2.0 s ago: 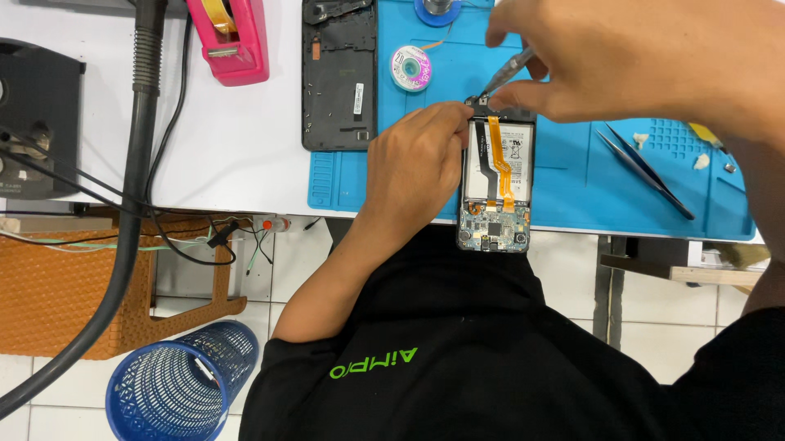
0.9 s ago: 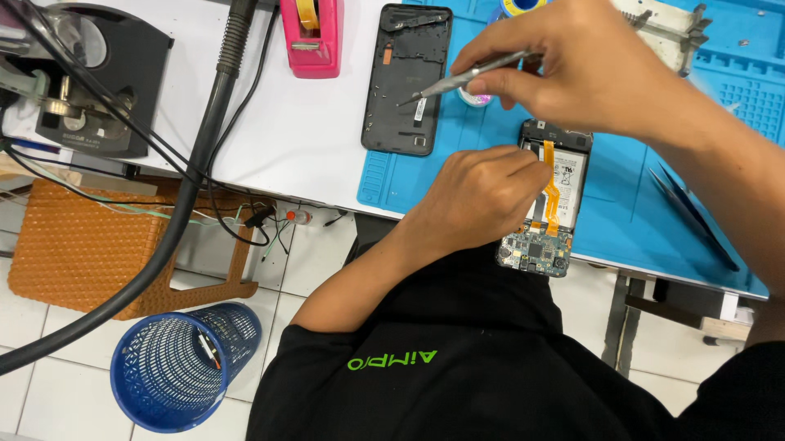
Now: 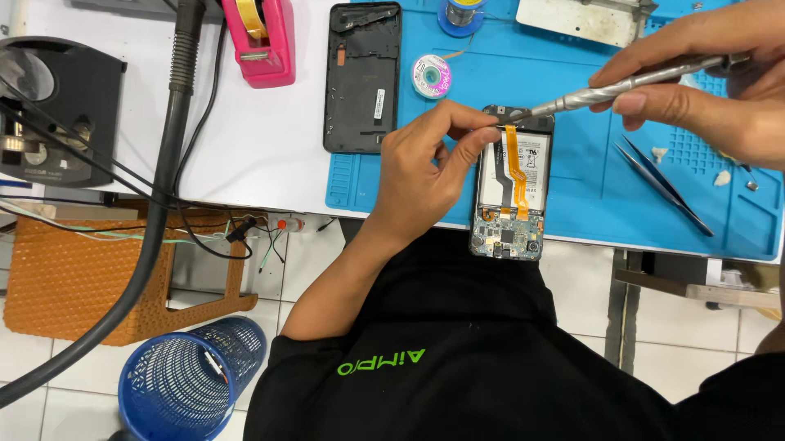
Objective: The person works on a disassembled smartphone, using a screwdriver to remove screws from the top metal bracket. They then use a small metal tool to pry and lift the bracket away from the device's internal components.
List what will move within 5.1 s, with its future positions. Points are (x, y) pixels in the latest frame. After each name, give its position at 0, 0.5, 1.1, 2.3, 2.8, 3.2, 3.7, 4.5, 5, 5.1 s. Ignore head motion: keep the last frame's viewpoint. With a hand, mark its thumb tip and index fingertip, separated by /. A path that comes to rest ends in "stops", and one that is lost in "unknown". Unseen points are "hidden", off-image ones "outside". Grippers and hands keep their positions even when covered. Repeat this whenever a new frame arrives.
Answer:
silver precision screwdriver: (619, 87) (627, 84) (568, 90) (517, 101) (529, 88) (527, 85) (535, 74) (540, 76) stops
left hand: (492, 133)/(491, 130) (506, 141)/(488, 85) (457, 111)/(472, 103) (461, 142)/(464, 148) stops
right hand: (617, 108)/(596, 78) (624, 95)/(618, 75) (572, 97)/(556, 94) (516, 94)/(588, 85) (513, 115)/(564, 81) (513, 116)/(546, 75) (524, 102)/(563, 80) (520, 103)/(564, 81) (524, 110)/(546, 73) (534, 103)/(556, 79)

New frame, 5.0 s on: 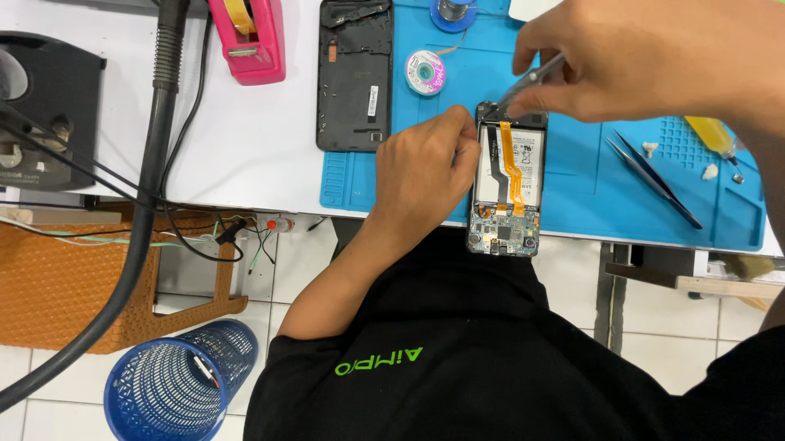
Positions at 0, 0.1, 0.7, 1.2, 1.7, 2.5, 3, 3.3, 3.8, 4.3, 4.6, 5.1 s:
silver precision screwdriver: (535, 76) (535, 75) (510, 34) (374, 61) (563, 32) (625, 80) (632, 73) (586, 94) (565, 94) (562, 90) (538, 97) (537, 89)
opened smartphone: (509, 179) (506, 180) (499, 179) (498, 181) (493, 183) (505, 181) (512, 179) stops
left hand: (459, 137)/(460, 143) (456, 138)/(458, 145) (453, 138)/(455, 141) (457, 139)/(456, 135) (466, 117)/(458, 116) (482, 126)/(482, 130) (484, 118)/(475, 72) (466, 113)/(480, 90) (480, 117)/(488, 97) stops
right hand: (518, 106)/(538, 69) (527, 99)/(549, 75) (512, 53)/(501, 27) (375, 69)/(360, 59) (559, 37)/(553, 21) (617, 90)/(606, 71) (630, 78)/(620, 62) (586, 101)/(579, 95) (582, 97)/(559, 97) (547, 100)/(607, 94) (543, 73)/(624, 89) (530, 121)/(527, 58)

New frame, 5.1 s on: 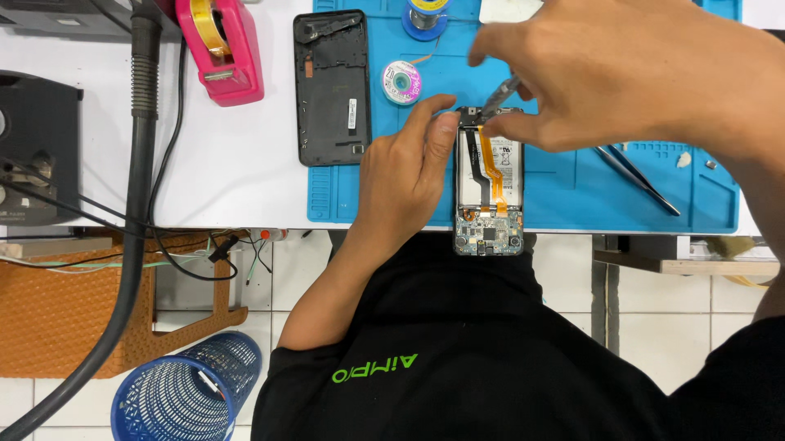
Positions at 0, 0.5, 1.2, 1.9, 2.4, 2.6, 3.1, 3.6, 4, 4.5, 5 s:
silver precision screwdriver: (503, 92) hidden hidden (520, 87) (515, 91) (516, 91) (517, 93) (692, 111) (513, 262) (558, 258) (659, 202)
opened smartphone: (489, 181) (490, 181) (499, 188) (499, 188) (499, 189) (500, 189) (501, 187) (501, 189) (497, 186) (506, 181) (539, 163)
left hand: (447, 123)/(453, 105) (448, 122)/(453, 107) (454, 123)/(459, 106) (458, 128)/(460, 111) (460, 128)/(461, 114) (461, 128)/(461, 112) (462, 128)/(461, 113) (464, 128)/(461, 111) (476, 139)/(480, 106) (480, 129)/(463, 92) (484, 146)/(476, 114)
right hand: (498, 124)/(492, 62) (491, 97)/(581, 88) (500, 101)/(568, 79) (518, 103)/(549, 96) (515, 108)/(545, 89) (520, 109)/(524, 72) (520, 112)/(512, 80) (691, 85)/(687, 91) (492, 268)/(513, 240) (555, 234)/(580, 248) (638, 169)/(645, 179)

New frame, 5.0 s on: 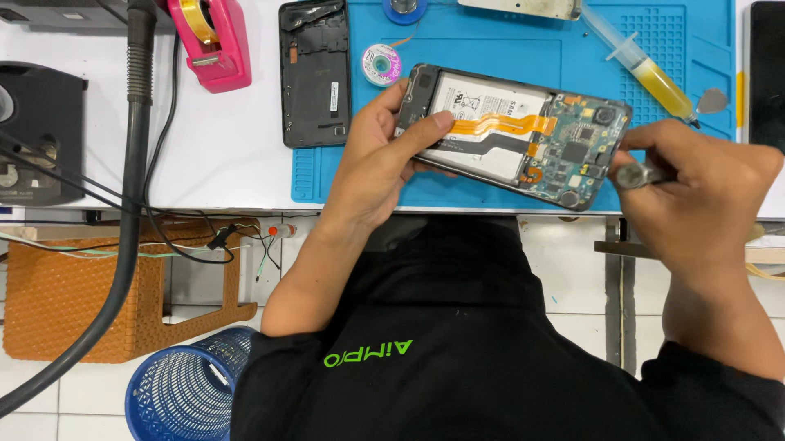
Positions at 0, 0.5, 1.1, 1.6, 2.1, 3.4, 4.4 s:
silver precision screwdriver: (638, 175) (675, 143) (621, 155) (616, 160) (619, 162) (622, 151) (669, 163)
opened smartphone: (510, 136) (514, 121) (503, 178) (510, 178) (514, 179) (526, 178) (477, 136)
left hand: (449, 116)/(447, 89) (464, 161)/(445, 141) (497, 201)/(497, 161) (501, 201)/(501, 164) (512, 201)/(509, 164) (525, 198)/(525, 160) (480, 140)/(462, 81)
right hand: (616, 143)/(624, 152) (601, 122)/(605, 145) (552, 151)/(556, 140) (547, 141)/(562, 144) (548, 146)/(566, 156) (557, 161)/(589, 159) (610, 144)/(604, 140)

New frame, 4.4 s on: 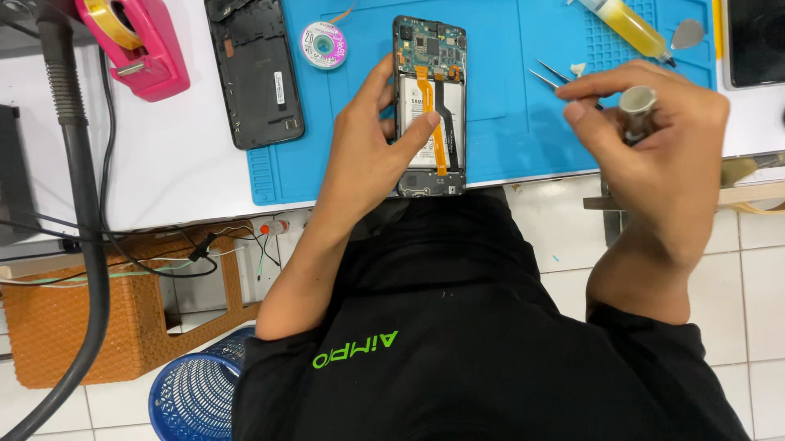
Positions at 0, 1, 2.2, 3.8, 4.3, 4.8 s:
silver precision screwdriver: (635, 113) (467, 114) (464, 114) (463, 113) (471, 114) (508, 111)
flat black shield plate: (251, 21) (251, 21) (255, 25) hidden (272, 24) (355, 116)
left hand: (432, 114)/(406, 51) (429, 118)/(376, 123) (222, 24)/(211, 25) unknown
right hand: (571, 99)/(564, 96) (484, 116)/(449, 77) (482, 121)/(446, 77) (482, 120)/(447, 76) (484, 117)/(450, 76) (500, 102)/(476, 70)

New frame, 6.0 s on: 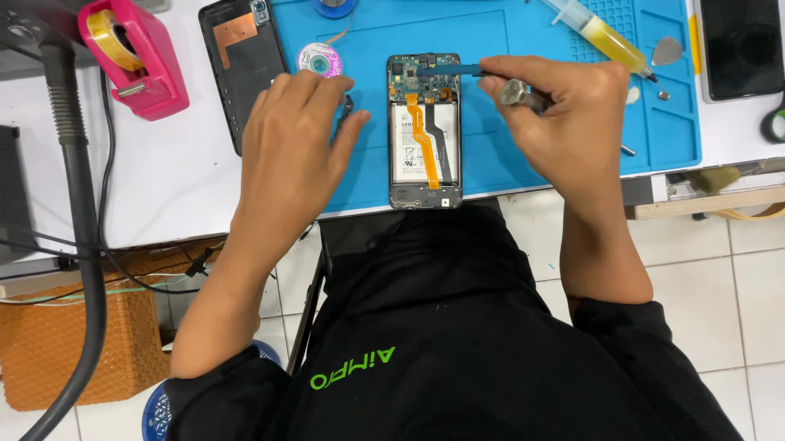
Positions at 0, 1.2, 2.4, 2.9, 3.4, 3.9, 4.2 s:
silver precision screwdriver: (521, 94) (525, 102) (469, 115) (465, 117) (472, 114) (473, 121) (492, 125)
flat black shield plate: (449, 70) (427, 81) (426, 81) (423, 81) (425, 81) (431, 81) (435, 80)
narrow black plastic bracket: (345, 108) hidden (336, 139) stops
left hand: (362, 112)/(348, 84) (401, 99)/(403, 61) (395, 83)/(409, 65) (384, 83)/(385, 73) (376, 93)/(384, 77) (419, 106)/(440, 69) (421, 103)/(446, 59)
right hand: (484, 75)/(484, 61) (506, 87)/(501, 57) (488, 106)/(452, 89) (487, 111)/(449, 90) (492, 113)/(455, 85) (497, 116)/(461, 89) (513, 124)/(474, 97)

